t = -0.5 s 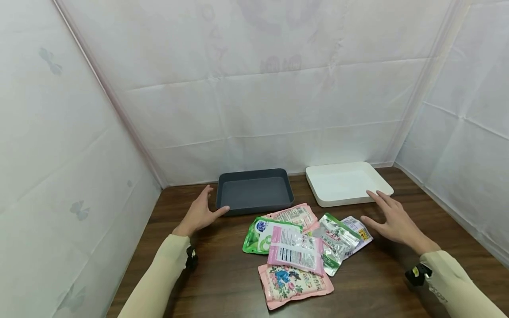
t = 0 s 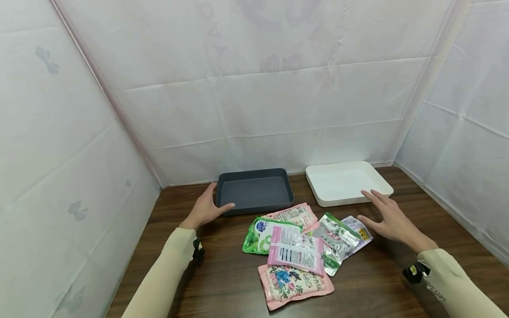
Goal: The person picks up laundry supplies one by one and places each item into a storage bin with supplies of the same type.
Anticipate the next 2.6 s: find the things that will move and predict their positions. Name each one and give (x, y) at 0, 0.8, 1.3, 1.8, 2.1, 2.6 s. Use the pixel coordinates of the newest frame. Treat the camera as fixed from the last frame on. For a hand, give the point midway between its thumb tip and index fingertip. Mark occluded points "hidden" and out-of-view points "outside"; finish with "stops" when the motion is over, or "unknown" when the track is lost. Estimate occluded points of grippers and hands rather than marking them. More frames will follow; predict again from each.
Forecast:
right hand: (355, 205) (343, 208) (336, 210) (326, 213) (319, 217) (305, 224)

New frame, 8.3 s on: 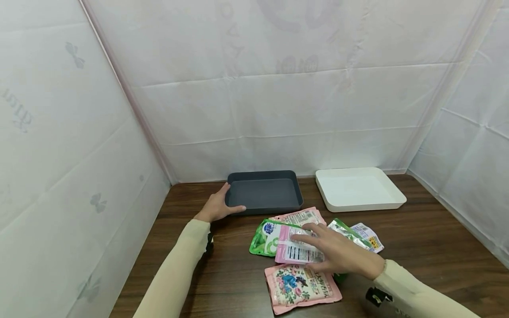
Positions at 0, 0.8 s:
pink and white laundry pouch: (304, 246) (303, 236)

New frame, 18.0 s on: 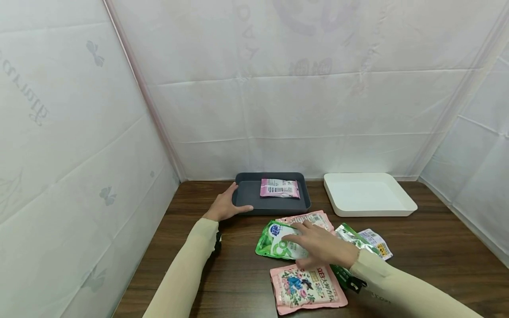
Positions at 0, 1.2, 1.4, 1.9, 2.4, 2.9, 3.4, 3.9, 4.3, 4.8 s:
green detergent pouch with blue logo: (285, 241) (286, 240) (286, 240) (286, 240) (288, 239) (291, 238) (293, 236) (296, 235) stops
right hand: (283, 252) (283, 251) (283, 251) (284, 250) (285, 250) (287, 248) (289, 244) (291, 242) (293, 242) (295, 240)

